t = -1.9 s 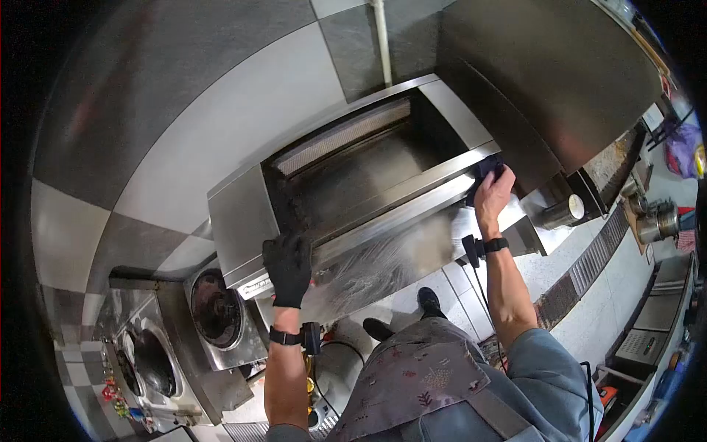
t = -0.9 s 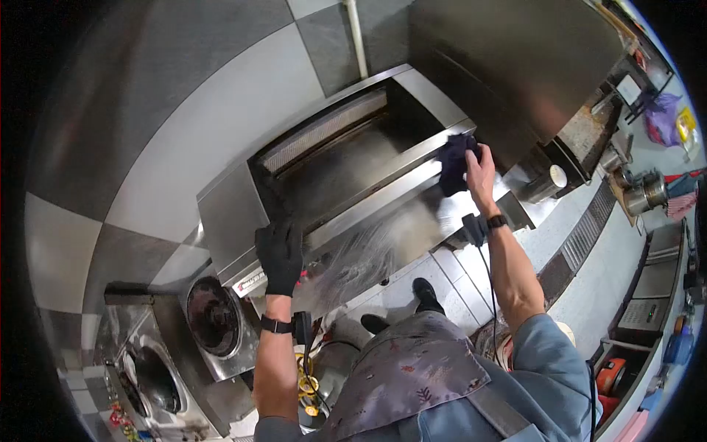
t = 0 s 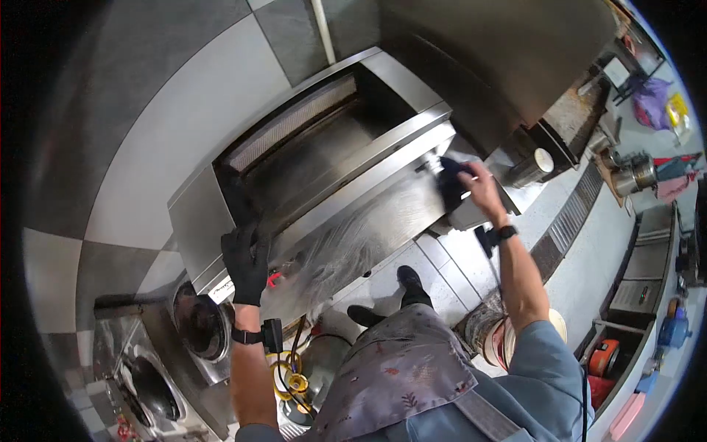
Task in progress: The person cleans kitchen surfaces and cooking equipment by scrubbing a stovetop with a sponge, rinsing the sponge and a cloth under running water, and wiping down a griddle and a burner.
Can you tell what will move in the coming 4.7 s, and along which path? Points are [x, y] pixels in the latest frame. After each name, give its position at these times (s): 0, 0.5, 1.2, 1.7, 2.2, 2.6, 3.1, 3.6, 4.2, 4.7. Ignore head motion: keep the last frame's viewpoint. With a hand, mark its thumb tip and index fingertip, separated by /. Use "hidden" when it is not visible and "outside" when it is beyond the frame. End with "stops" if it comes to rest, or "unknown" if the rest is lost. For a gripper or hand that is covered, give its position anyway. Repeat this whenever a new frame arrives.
dark purple cloth: [451, 182] [455, 178] [449, 153] [358, 228] [277, 306] [243, 344] [234, 376] [225, 364] [228, 374] [224, 333]
left hand: [264, 239]/[254, 225] [262, 236]/[256, 226] [262, 237]/[255, 228] [263, 239]/[244, 221] [278, 375]/[260, 366] [270, 417]/[267, 415] [277, 440]/[276, 439] outside outside [228, 428]/[228, 425]
right hand: [460, 175]/[461, 169] [460, 174]/[465, 156] [461, 158]/[456, 141] [360, 246]/[362, 214] [284, 328]/[280, 295] [256, 354]/[237, 337] [230, 374]/[222, 366] [229, 371]/[222, 359] [233, 375]/[226, 370] [216, 319]/[218, 313]

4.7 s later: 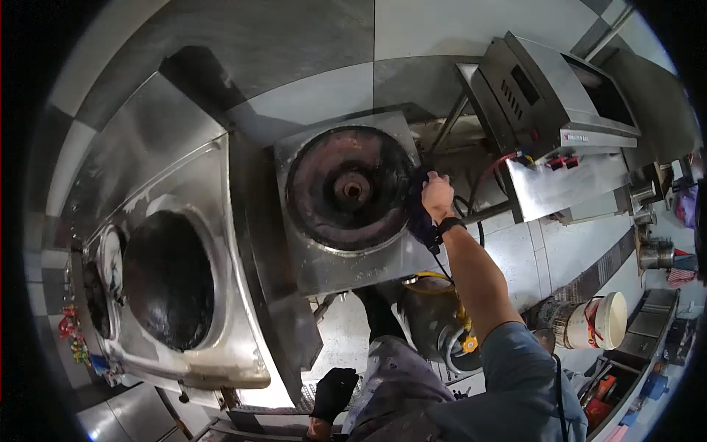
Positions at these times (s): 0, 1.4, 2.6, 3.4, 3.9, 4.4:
dark purple cloth: [418, 208] [302, 198] [332, 261] [422, 222] [330, 295] [221, 340]
left hand: [357, 378]/[354, 373] [322, 338]/[320, 330] [331, 386]/[328, 368] [334, 376]/[332, 362] [278, 403]/[280, 397] outside/[204, 437]
right hand: [422, 183]/[428, 176] [270, 223]/[266, 216] [321, 288]/[319, 280] [409, 242]/[419, 223] [301, 315]/[305, 302] [162, 402]/[158, 387]

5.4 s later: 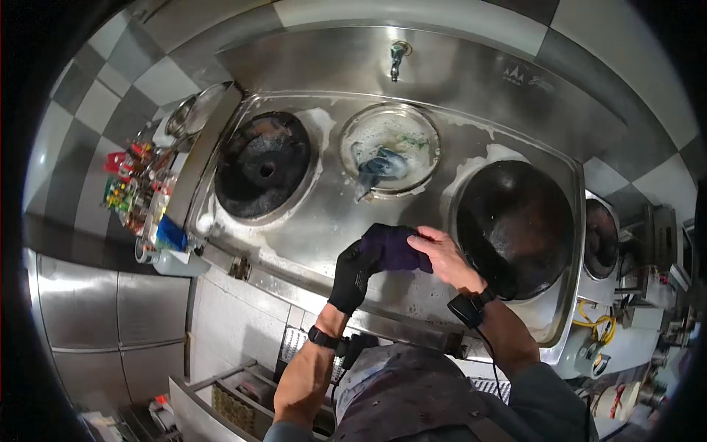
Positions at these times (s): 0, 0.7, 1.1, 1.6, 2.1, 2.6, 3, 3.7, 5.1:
dark purple cloth: [394, 248] [376, 127] [398, 137] stops
blue cloth: [380, 169] [380, 169] [366, 156] [378, 129] [379, 151] [391, 166] [379, 119] [371, 155] [379, 163]
left hand: [378, 247]/[383, 237] [349, 123]/[358, 122] [358, 144]/[368, 140] [354, 132]/[366, 124] [357, 149]/[363, 138] [378, 168]/[378, 165] [381, 147]/[385, 133] [369, 132]/[381, 133] [354, 134]/[370, 136]
right hand: [412, 237]/[405, 235] [412, 118]/[414, 106] [369, 146]/[374, 146] [386, 85]/[384, 90] [390, 140]/[396, 140] [387, 148]/[393, 147] [378, 81]/[371, 81] [371, 146]/[378, 146] [399, 145]/[409, 146]

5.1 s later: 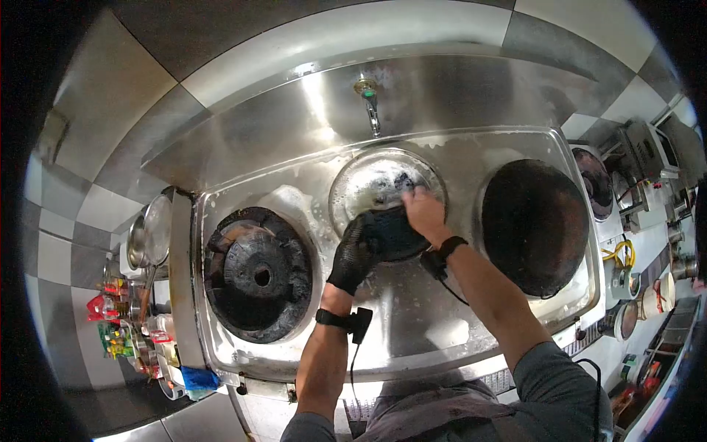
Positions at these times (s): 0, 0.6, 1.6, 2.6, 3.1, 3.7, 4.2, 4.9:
blue cloth: [391, 232] [387, 243] [394, 272] [403, 284] [435, 287] [468, 288] [448, 334] [443, 322]
left hand: [359, 219]/[375, 212] [399, 233]/[395, 216] [374, 255]/[392, 252] [421, 283]/[416, 270] [433, 284]/[429, 282] [467, 284]/[450, 252] [458, 329]/[457, 309] [454, 322]/[448, 321]
right hand: [401, 201]/[411, 197] [376, 215]/[387, 215] [397, 278]/[393, 260] [394, 283]/[396, 273] [432, 266]/[429, 266] [467, 304]/[467, 278] [450, 350]/[451, 349] [447, 296]/[441, 290]

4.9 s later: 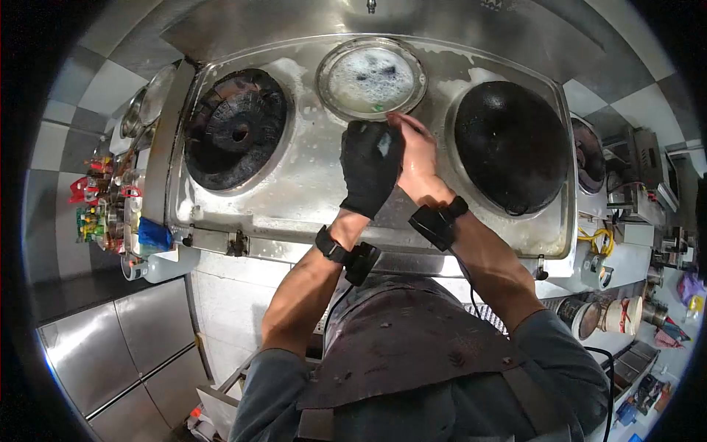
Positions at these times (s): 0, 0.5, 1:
left hand: [395, 136]/[389, 135] [387, 169]/[385, 162] [369, 186]/[370, 180]
right hand: [395, 118]/[390, 113] [373, 151]/[365, 146] [361, 191]/[372, 148]

